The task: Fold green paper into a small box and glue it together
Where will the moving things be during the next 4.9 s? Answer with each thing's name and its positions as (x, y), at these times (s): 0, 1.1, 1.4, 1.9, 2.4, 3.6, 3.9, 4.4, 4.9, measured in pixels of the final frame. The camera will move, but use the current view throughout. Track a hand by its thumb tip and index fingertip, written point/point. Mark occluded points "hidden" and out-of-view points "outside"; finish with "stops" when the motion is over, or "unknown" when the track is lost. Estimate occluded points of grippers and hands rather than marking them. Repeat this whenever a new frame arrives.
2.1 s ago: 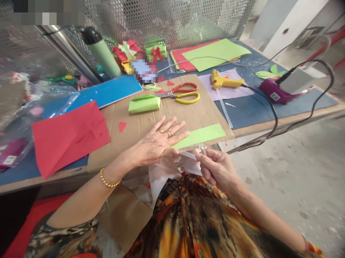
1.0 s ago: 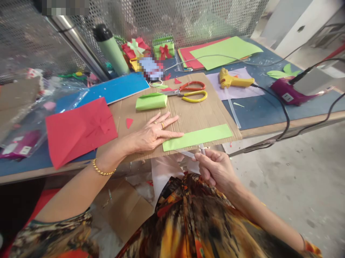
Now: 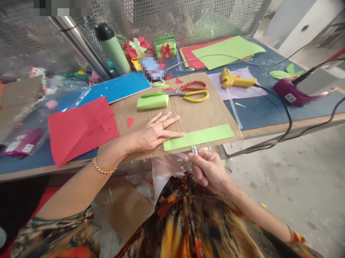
small metal craft knife: (195, 151) (233, 67) (189, 67) (118, 96) stops
green paper strip: (198, 137) (205, 136) (206, 140) (204, 142) (196, 115) (176, 79) (171, 95) (190, 111) (185, 121)
green paper strip: hidden hidden hidden hidden hidden (89, 116) (81, 128) stops
left hand: (166, 135)/(184, 135) (189, 153)/(195, 140) (190, 152)/(193, 144) (192, 150)/(192, 144) (169, 105)/(179, 105) (95, 125)/(101, 130) (161, 93)/(152, 65) (143, 123)/(137, 134) (166, 118)/(168, 124)
right hand: (185, 152)/(187, 163) (219, 84)/(216, 91) (186, 78)/(188, 84) (131, 86)/(129, 88) (184, 73)/(185, 80) (190, 79)/(188, 82) (185, 89)/(184, 94) (214, 100)/(216, 109) (207, 120)/(198, 123)

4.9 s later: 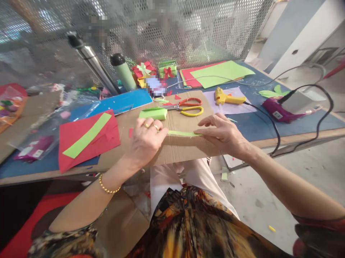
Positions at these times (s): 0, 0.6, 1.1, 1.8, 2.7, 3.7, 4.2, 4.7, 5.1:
green paper strip: (181, 133) (183, 144) (184, 143) (183, 142) stops
left hand: (164, 130)/(166, 135) (164, 146)/(166, 153) (166, 141)/(165, 149) (165, 141)/(162, 146) (157, 140)/(156, 144) (166, 154)/(163, 145) (180, 171)/(184, 144) (177, 169)/(182, 143) (170, 167)/(182, 142)
right hand: (201, 133)/(193, 136) (206, 149)/(206, 156) (205, 144)/(206, 152) (204, 141)/(208, 147) (210, 141)/(209, 147) (205, 151)/(206, 149) (199, 157)/(206, 149) (180, 163)/(184, 146) (188, 164)/(190, 145)

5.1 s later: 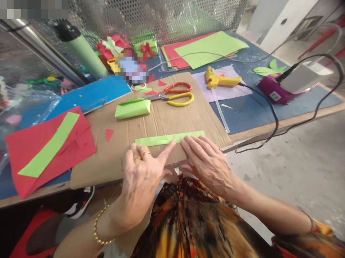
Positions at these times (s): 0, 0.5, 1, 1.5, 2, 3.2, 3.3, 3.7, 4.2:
green paper strip: (170, 139) (170, 139) (168, 140) (172, 139) (171, 136) (170, 135) (171, 135) (169, 137) (112, 136)
left hand: (162, 167)/(171, 139) (164, 165)/(176, 139) (168, 164)/(150, 143) (150, 143)/(156, 144) (159, 134)/(159, 141) (152, 135)/(153, 138) (151, 135)/(152, 138) (151, 138)/(158, 136) (159, 127)/(159, 130)
right hand: (181, 164)/(181, 142) (174, 161)/(176, 142) (176, 165)/(178, 140) (187, 142)/(190, 149) (184, 134)/(187, 138) (188, 132)/(192, 133) (188, 133)/(193, 132) (187, 133)/(188, 136) (161, 122)/(163, 130)

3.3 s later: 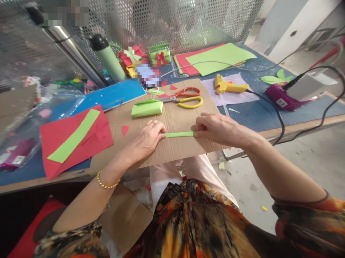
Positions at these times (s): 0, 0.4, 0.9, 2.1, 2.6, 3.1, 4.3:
green paper strip: (180, 134) (178, 136) (130, 130) (119, 118) (115, 119) hidden (155, 121)
left hand: (161, 133)/(163, 136) (162, 135)/(168, 134) (170, 125)/(170, 128) (167, 103)/(165, 113) (159, 94)/(163, 96) (170, 103)/(172, 111) (167, 92)/(170, 98)
right hand: (196, 133)/(201, 132) (196, 133)/(196, 136) (174, 120)/(175, 128) (166, 99)/(176, 105) (168, 68)/(174, 96) (166, 99)/(177, 108) (220, 90)/(226, 88)

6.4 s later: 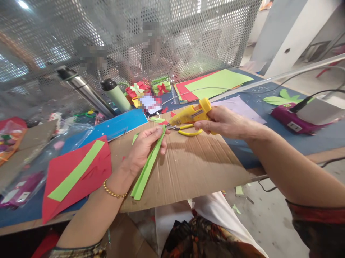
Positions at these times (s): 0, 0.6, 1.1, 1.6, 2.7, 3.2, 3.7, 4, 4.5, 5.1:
green paper strip: (148, 163) (148, 164) (148, 166) (148, 166) (148, 165) (147, 166) (146, 168) (146, 172) (152, 175) (162, 165)
yellow hot glue gun: (192, 115) (192, 115) (192, 115) (193, 114) (195, 109) (196, 108) (197, 106) (211, 91) (212, 104) (221, 109)
left hand: (168, 127)/(169, 134) (169, 128)/(169, 135) (168, 129)/(170, 135) (168, 128)/(170, 135) (168, 128)/(169, 134) (170, 130)/(169, 135) (168, 127)/(167, 134) (168, 129)/(166, 137) (170, 135)/(169, 124) (161, 132)/(162, 115)
right hand: (190, 126)/(208, 130) (189, 126)/(208, 128) (190, 124)/(207, 128) (189, 125)/(207, 127) (190, 120)/(210, 124) (191, 118)/(207, 126) (193, 116)/(204, 123) (203, 101)/(209, 108) (207, 110)/(213, 111) (220, 104)/(228, 107)

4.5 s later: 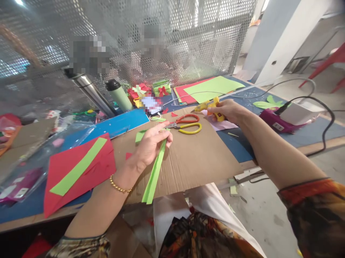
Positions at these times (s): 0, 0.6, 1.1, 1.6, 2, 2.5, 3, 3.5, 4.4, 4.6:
green paper strip: (155, 169) (165, 159) (169, 130) (191, 138) (188, 143) (187, 139) (187, 139) (186, 140) (188, 135) (187, 138)
yellow hot glue gun: (209, 106) (217, 111) (219, 113) stops
folded green paper box: (141, 137) (141, 137) (141, 137) (150, 136) (153, 135) (152, 136) (154, 128) (153, 134) (152, 147) (151, 144)
left hand: (173, 131)/(170, 122) (165, 128)/(165, 114) (143, 106)/(146, 98) (150, 127)/(148, 129) (155, 137)/(156, 129) (154, 137)/(151, 136) (158, 129)/(156, 127) (162, 128)/(161, 125) (162, 144)/(165, 134) (163, 130)/(163, 128)
right hand: (205, 111)/(210, 112) (217, 106)/(224, 109) (146, 111)/(155, 116) (166, 127)/(172, 128) (163, 132)/(168, 135) (164, 125)/(171, 128) (164, 125)/(168, 129) (162, 128)/(166, 132) (162, 129)/(171, 131) (157, 128)/(167, 130)

